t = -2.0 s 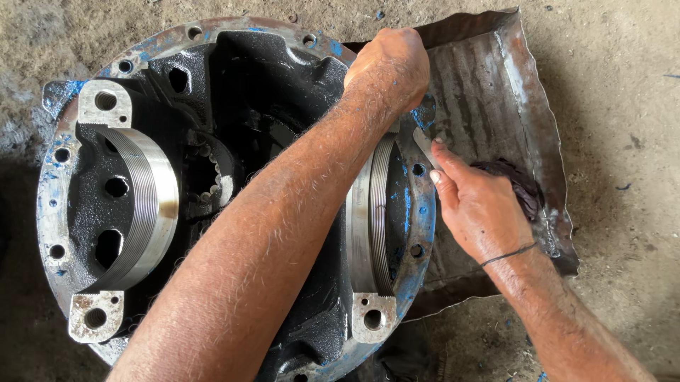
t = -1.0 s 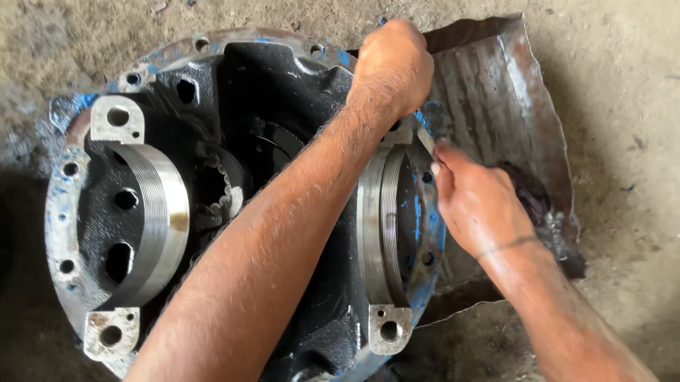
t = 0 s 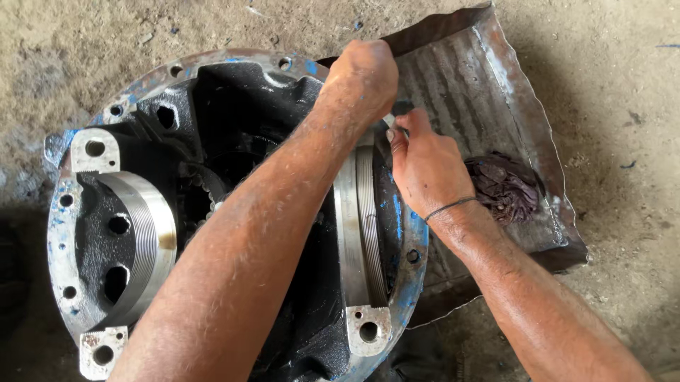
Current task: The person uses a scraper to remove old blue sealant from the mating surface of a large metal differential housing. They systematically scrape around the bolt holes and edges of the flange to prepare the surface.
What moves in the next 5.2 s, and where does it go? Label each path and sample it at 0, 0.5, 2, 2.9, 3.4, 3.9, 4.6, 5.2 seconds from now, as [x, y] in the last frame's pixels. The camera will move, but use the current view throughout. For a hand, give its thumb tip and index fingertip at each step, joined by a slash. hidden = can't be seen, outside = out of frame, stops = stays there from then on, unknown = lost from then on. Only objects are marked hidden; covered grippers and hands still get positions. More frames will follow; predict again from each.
large metal differential housing: [236, 228] [240, 232] [232, 225] [233, 227] [216, 217] [232, 210] [243, 209] [243, 209]
thin metal scraper blade with yellow end: [394, 125] [431, 109] [434, 169] [410, 160] [389, 133] [409, 145] [400, 136] [392, 125]
left hand: [377, 89]/[376, 83] [369, 86]/[370, 67] [373, 82]/[371, 64] [387, 48]/[380, 55] [389, 60]/[382, 61] [390, 68]/[382, 62] [372, 124]/[381, 90] [372, 121]/[381, 94]
right hand: [396, 134]/[405, 123] [439, 136]/[446, 124] [445, 205]/[446, 172] [415, 190]/[411, 166] [408, 179]/[406, 158] [421, 171]/[417, 150] [418, 170]/[414, 145] [412, 164]/[407, 135]

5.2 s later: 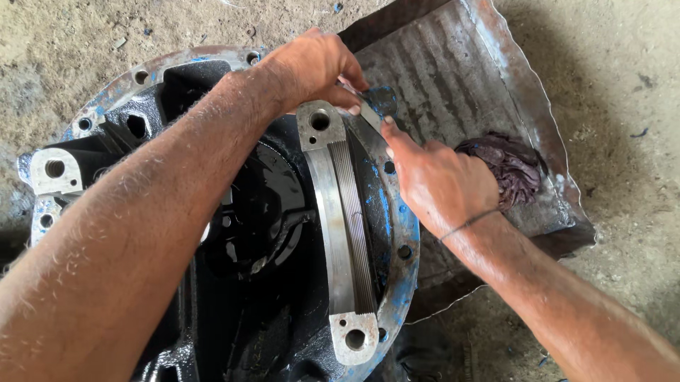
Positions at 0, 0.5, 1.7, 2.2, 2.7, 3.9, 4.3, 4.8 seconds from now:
large metal differential housing: [225, 221] [225, 221] [217, 239] [230, 226] [229, 243] [189, 278] [195, 303] [193, 291]
thin metal scraper blade with yellow end: [374, 119] hidden [384, 126] [392, 133] [406, 173] [433, 180] [529, 97] [377, 1]
left hand: [355, 115]/[363, 86] [364, 94]/[370, 42] [393, 269]/[392, 254] [397, 268]/[398, 260] [393, 245]/[392, 236] [372, 272]/[367, 244] [178, 287]/[148, 259] [163, 292]/[99, 242]
right hand: [398, 159]/[391, 128] [499, 24]/[523, 9] [405, 141]/[408, 148] [408, 145]/[403, 160] [415, 158]/[413, 166] [457, 207]/[449, 185] [413, 140]/[403, 133] [351, 102]/[357, 102]

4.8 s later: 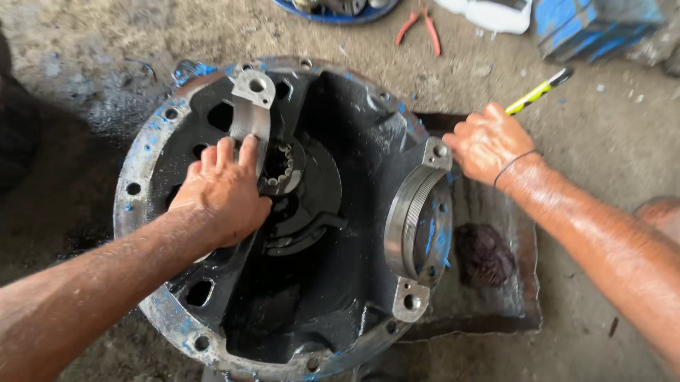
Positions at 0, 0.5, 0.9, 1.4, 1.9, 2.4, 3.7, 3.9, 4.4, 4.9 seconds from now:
large metal differential housing: [285, 216] [275, 196] [277, 211] [281, 204] [280, 202] [282, 197] stops
thin metal scraper blade with yellow end: [516, 107] [517, 97] [523, 126] [535, 128] [536, 140] [556, 156] [469, 171] [450, 182] [457, 190] [460, 188]
left hand: [264, 204]/[240, 138] [271, 193]/[250, 142] [273, 196]/[251, 157] [271, 193]/[255, 161] [274, 189]/[260, 151] [273, 190]/[264, 156] [270, 194]/[262, 161] [270, 193]/[262, 159] [271, 195]/[264, 161] [274, 198]/[265, 166]
right hand: [460, 150]/[463, 152] [466, 153]/[475, 156] [481, 181]/[488, 184] [474, 157]/[481, 163] [469, 162]/[481, 173] [473, 166]/[482, 169] [465, 176]/[473, 176] [461, 182]/[470, 183] [456, 199]/[460, 188] [456, 197]/[462, 199]

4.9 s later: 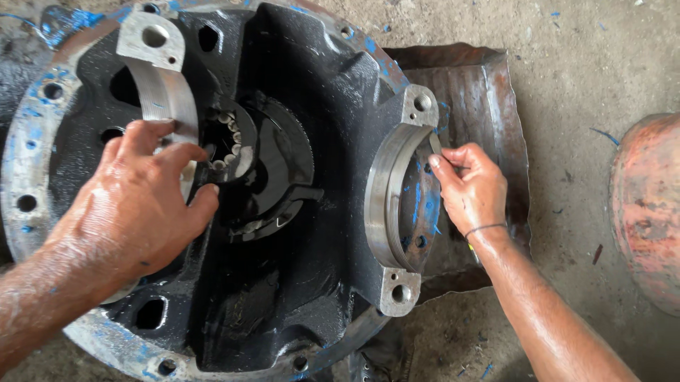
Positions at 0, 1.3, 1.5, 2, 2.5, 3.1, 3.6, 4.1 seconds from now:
large metal differential housing: [225, 191] [228, 182] [226, 170] [231, 171] [234, 173] [237, 181] [235, 166] [242, 172]
thin metal scraper blade with yellow end: [437, 146] [476, 91] [448, 118] [448, 105] [444, 115] [443, 117] [442, 93] [450, 106]
right hand: [433, 157]/[440, 159] [464, 97]/[466, 103] [451, 134]/[457, 127] [457, 112]/[459, 106] [451, 117]/[440, 103] [449, 111]/[449, 108] [448, 113]/[444, 101] [459, 107]/[456, 97]

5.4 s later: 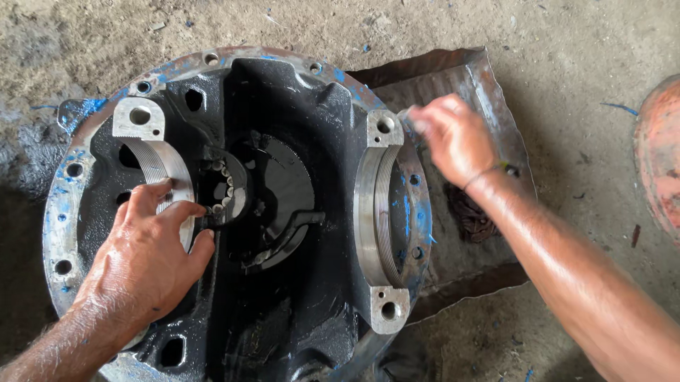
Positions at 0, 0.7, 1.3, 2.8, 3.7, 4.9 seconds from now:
large metal differential housing: [236, 221] [237, 221] [233, 225] [231, 229] [237, 211] [262, 255]
thin metal scraper blade with yellow end: [410, 119] [417, 117] [421, 142] [449, 149] [400, 109] [418, 131]
left hand: [210, 239]/[198, 208] [211, 240]/[198, 209] [208, 240]/[198, 208] [210, 243]/[201, 214] [209, 242]/[198, 217] [182, 284]/[180, 271]
right hand: [422, 127]/[416, 119] [424, 127]/[420, 118] [428, 144]/[431, 142] [459, 172]/[451, 144] [420, 138]/[408, 130] [415, 140]/[426, 150]

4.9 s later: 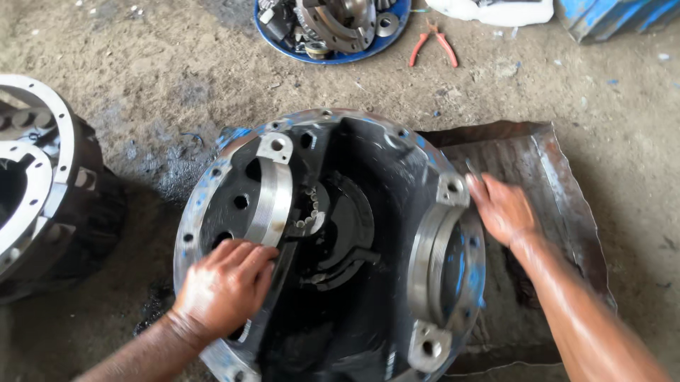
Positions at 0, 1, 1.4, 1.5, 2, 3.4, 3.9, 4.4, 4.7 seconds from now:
large metal differential housing: [327, 253] [283, 235] [283, 233] [284, 234] [285, 228] [293, 231] [286, 234] [286, 239] [284, 240]
thin metal scraper blade with yellow end: [473, 171] [447, 219] [447, 235] [449, 239] [443, 207] [453, 235] [444, 221] [442, 232] [449, 225]
left hand: [265, 263]/[266, 252] [233, 196]/[222, 191] [236, 201]/[226, 193] [238, 201]/[227, 194] [240, 188]/[230, 188] [236, 185]/[226, 188] [236, 184]/[223, 191] [239, 187]/[228, 191] [234, 193]/[224, 197]
right hand: [469, 178]/[479, 189] [463, 232]/[459, 225] [457, 247]/[446, 231] [459, 243]/[448, 230] [459, 226]/[454, 214] [464, 241]/[458, 226] [456, 227]/[446, 214] [457, 230]/[446, 214] [466, 239]/[454, 221]

